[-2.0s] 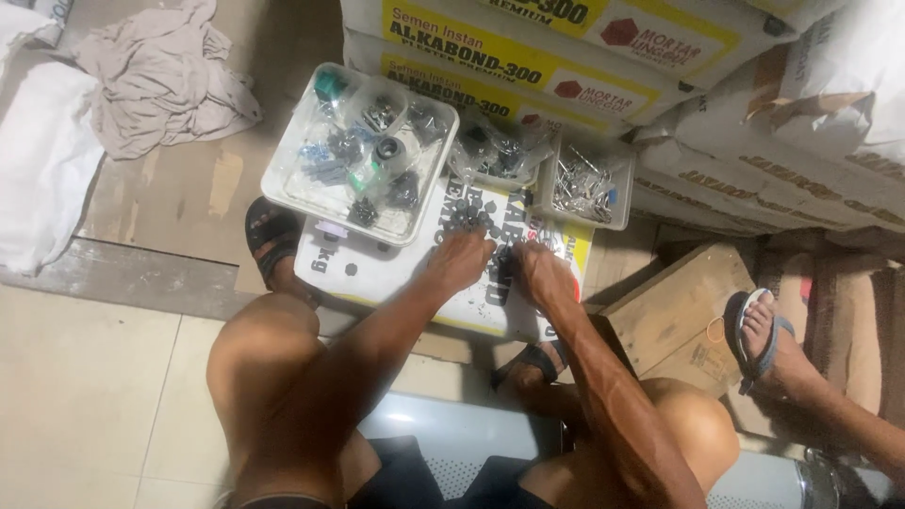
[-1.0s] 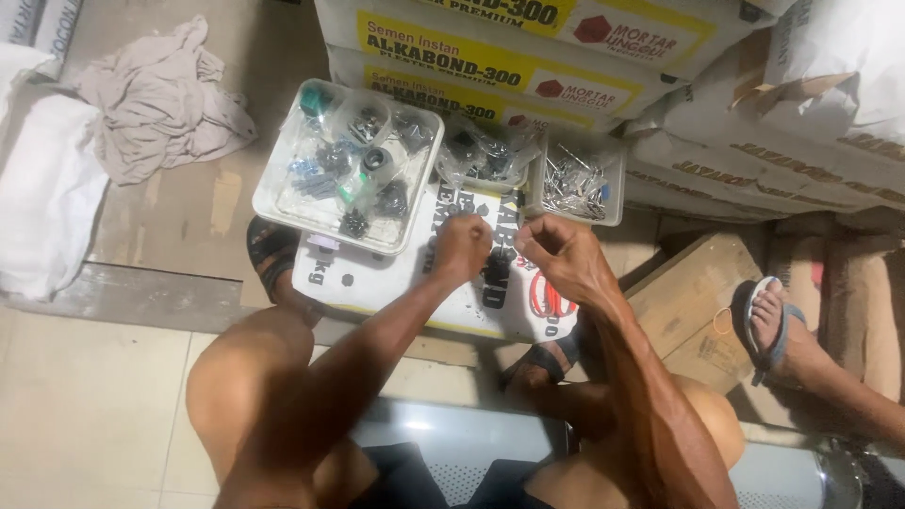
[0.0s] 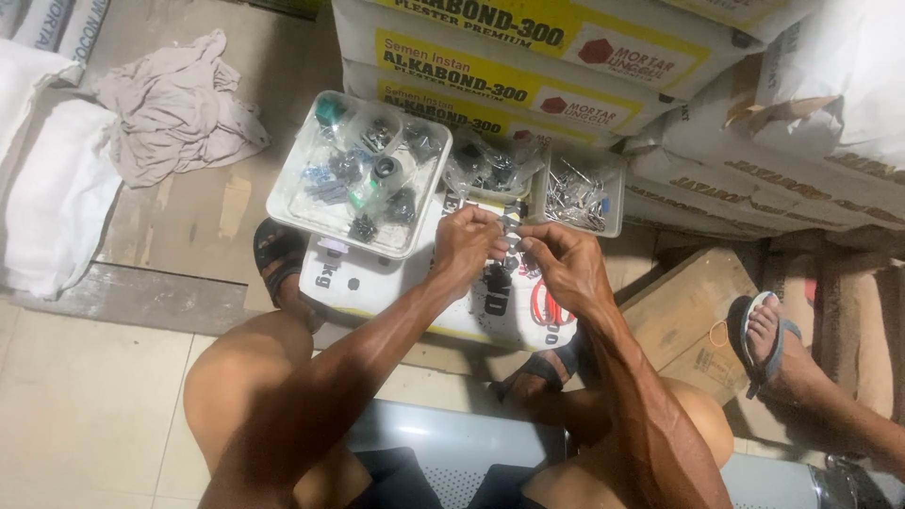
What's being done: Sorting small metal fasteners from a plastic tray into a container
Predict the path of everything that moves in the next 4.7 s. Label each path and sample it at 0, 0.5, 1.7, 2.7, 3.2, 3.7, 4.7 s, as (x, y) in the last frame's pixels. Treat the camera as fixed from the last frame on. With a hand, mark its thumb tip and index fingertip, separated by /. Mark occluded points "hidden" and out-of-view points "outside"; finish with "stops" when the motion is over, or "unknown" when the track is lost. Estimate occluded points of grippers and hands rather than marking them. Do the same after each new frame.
left hand: (497, 229)/(497, 223) (503, 234)/(514, 226) (475, 251)/(475, 261) (482, 243)/(484, 244) (482, 246)/(487, 242) (482, 244)/(485, 242) (488, 241)/(492, 240)
right hand: (525, 239)/(517, 231) (516, 236)/(523, 223) (523, 269)/(519, 270) (532, 281)/(535, 262) (530, 278)/(545, 265) (510, 269)/(510, 269) (497, 252)/(496, 237)

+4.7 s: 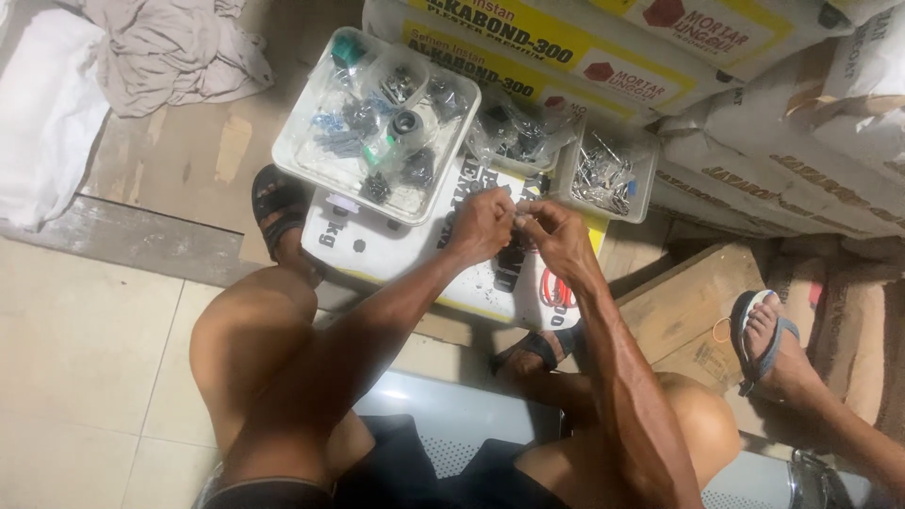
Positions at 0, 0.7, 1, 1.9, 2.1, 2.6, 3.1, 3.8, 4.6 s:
left hand: (506, 212)/(510, 211) (484, 233)/(485, 243) (490, 244)/(486, 251) (500, 216)/(506, 215) (503, 218)/(508, 215) (502, 231)/(509, 233) (510, 232)/(510, 233) (535, 226)/(537, 221) (550, 247)/(571, 226)
right hand: (518, 224)/(518, 208) (554, 257)/(550, 250) (547, 255)/(542, 253) (523, 247)/(514, 229) (523, 245)/(514, 232) (515, 239)/(515, 228) (528, 253)/(531, 241) (555, 258)/(562, 247) (599, 222)/(613, 202)

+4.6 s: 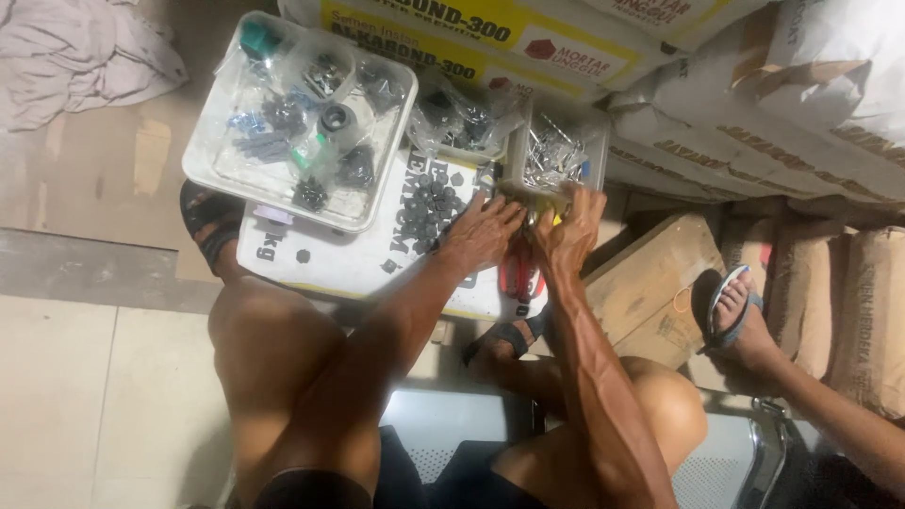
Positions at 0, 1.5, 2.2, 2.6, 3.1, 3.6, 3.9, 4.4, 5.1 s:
left hand: (506, 241)/(526, 217) (491, 200)/(508, 164) (497, 196)/(516, 140) (497, 194)/(508, 177) (486, 205)/(489, 208) (487, 205)/(492, 204) (486, 201)/(497, 201) (466, 238)/(471, 226) (433, 247)/(426, 254)
right hand: (554, 210)/(566, 189) (550, 205)/(551, 202) (553, 210)/(555, 203) (555, 206)/(556, 201) (541, 201)/(543, 198) (569, 205)/(564, 187) (570, 207)/(561, 198) (518, 247)/(511, 233) (474, 268)/(468, 257)

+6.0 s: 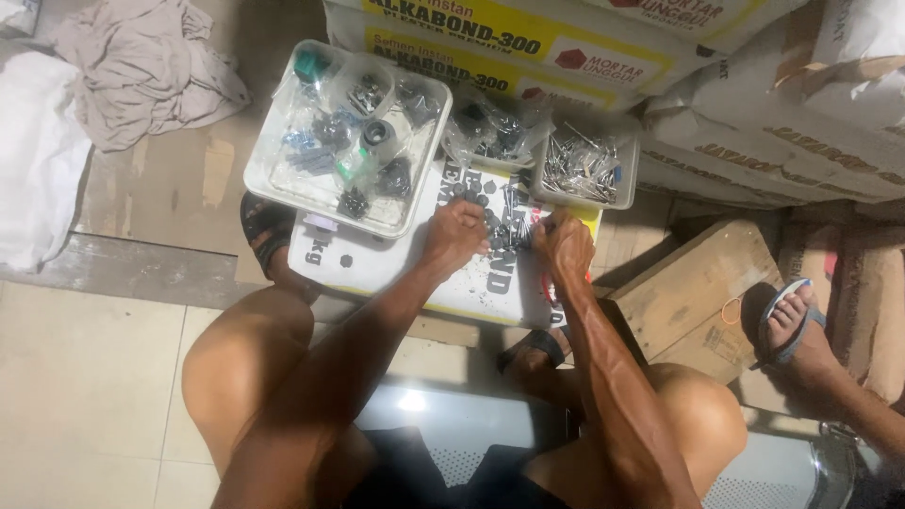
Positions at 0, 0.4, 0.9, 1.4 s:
small metal screw: hidden (515, 227) (494, 229) (491, 227)
right hand: (539, 231)/(541, 233) (522, 230)/(523, 234) (501, 239)/(501, 246) (494, 232)/(496, 247)

